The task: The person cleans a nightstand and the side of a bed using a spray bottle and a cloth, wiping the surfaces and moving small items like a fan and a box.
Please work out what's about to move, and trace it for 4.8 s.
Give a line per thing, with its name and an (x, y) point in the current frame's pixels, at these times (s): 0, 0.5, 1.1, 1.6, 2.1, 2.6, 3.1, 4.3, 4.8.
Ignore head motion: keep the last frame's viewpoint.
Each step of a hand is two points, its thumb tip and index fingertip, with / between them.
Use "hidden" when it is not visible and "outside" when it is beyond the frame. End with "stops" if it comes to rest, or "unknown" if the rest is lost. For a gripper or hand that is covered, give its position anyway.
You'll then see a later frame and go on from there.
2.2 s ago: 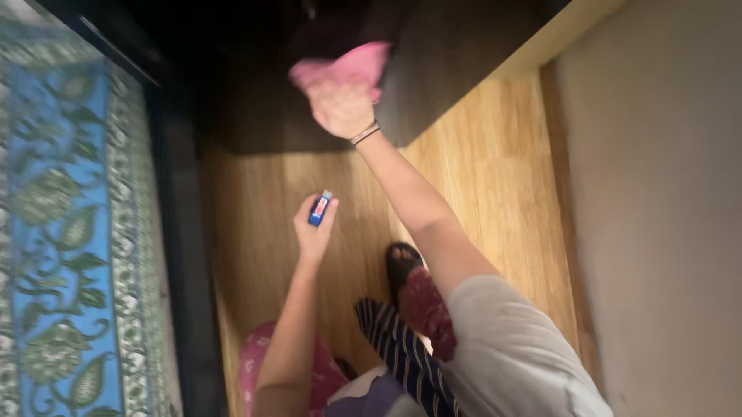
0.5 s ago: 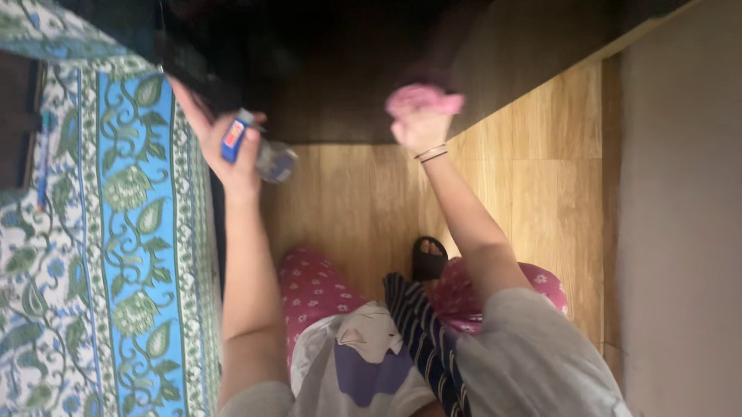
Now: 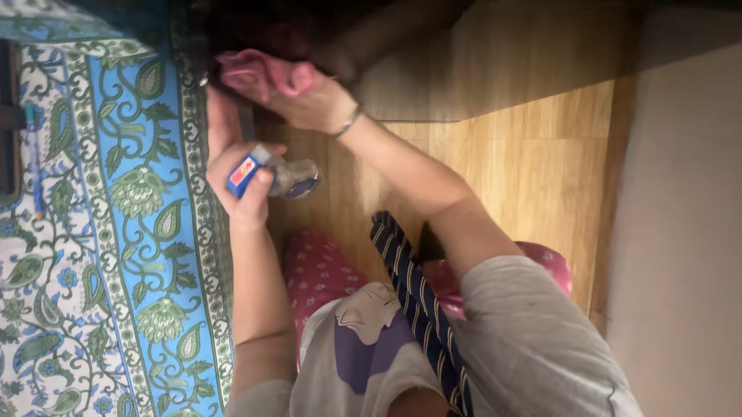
pink cloth: (264, 73) (306, 51) (308, 103) (288, 122) (440, 122) (369, 128) (418, 125) (433, 119) (536, 92)
clear spray bottle with blue nozzle: (274, 176) (262, 191) (243, 174) (261, 170) (269, 167) (264, 169) (276, 172) (384, 159) (439, 157)
left hand: (265, 173)/(272, 151) (258, 186)/(276, 161) (237, 182)/(260, 159) (245, 188)/(259, 162) (215, 176)/(226, 152) (226, 175)/(228, 157) (233, 162)/(236, 145) (393, 150)/(377, 141) (461, 168)/(428, 146)
right hand: (280, 87)/(235, 80) (288, 73)/(254, 53) (317, 106)/(287, 97) (311, 119)/(293, 111) (382, 91)/(376, 71) (373, 133)/(355, 125) (434, 108)/(446, 115) (483, 123)/(474, 114) (541, 96)/(543, 74)

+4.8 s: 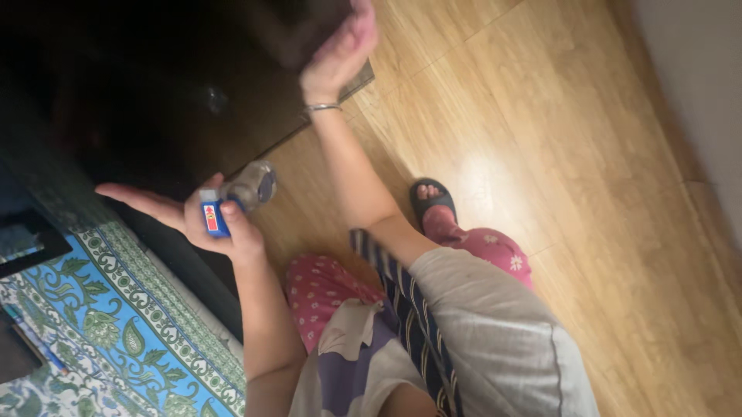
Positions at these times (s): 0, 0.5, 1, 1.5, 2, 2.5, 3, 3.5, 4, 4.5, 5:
pink cloth: (361, 23) outside outside (69, 167) (139, 49) (169, 175) hidden hidden outside outside outside
clear spray bottle with blue nozzle: (238, 197) (205, 267) (190, 293) (130, 338) (199, 360) outside outside hidden hidden hidden hidden
left hand: (247, 204)/(242, 182) (182, 277)/(194, 235) (161, 319)/(169, 271) (102, 366)/(127, 309) (166, 381)/(188, 326) outside outside unknown
right hand: (360, 29)/outside (176, 9)/outside outside (81, 178)/(64, 120) (105, 81)/outside (191, 172)/(152, 187) unknown

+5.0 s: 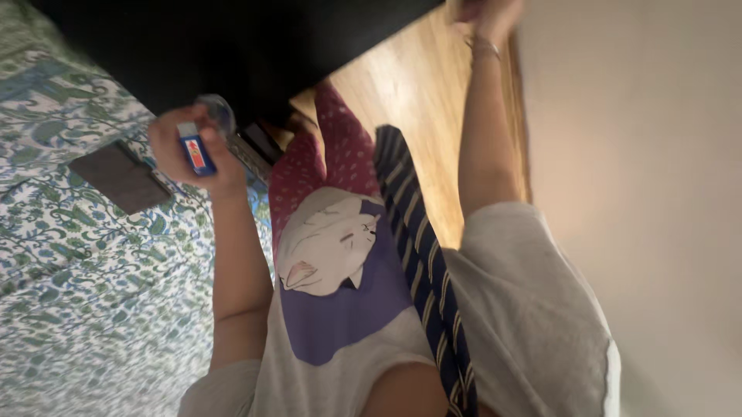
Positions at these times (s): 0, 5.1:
clear spray bottle with blue nozzle: (205, 132) (79, 144)
left hand: (209, 125)/(193, 116) (55, 142)/(63, 128)
right hand: outside (162, 59)/(169, 51)

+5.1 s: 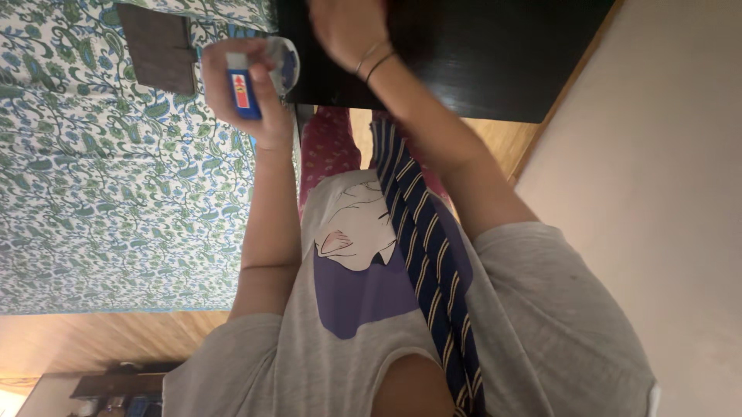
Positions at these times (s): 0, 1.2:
clear spray bottle with blue nozzle: (262, 74) (312, 41)
left hand: (257, 68)/(251, 48) (317, 30)/(305, 9)
right hand: (313, 11)/(321, 7) (352, 52)/(356, 13)

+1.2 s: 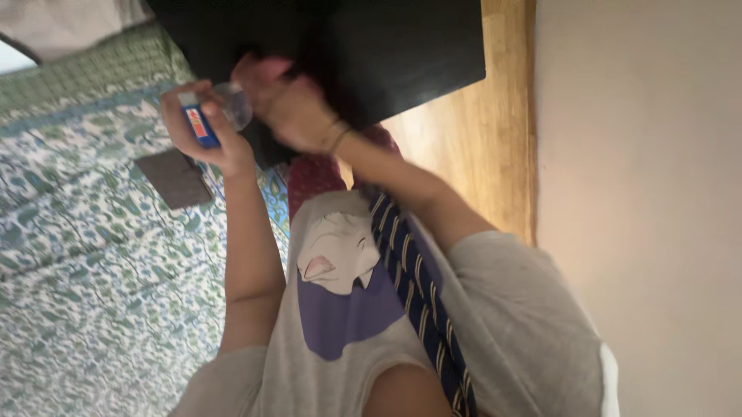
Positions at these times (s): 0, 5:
pink cloth: (262, 76) outside
clear spray bottle with blue nozzle: (217, 111) outside
left hand: (208, 102)/(205, 92) outside
right hand: (288, 102)/(273, 72) outside

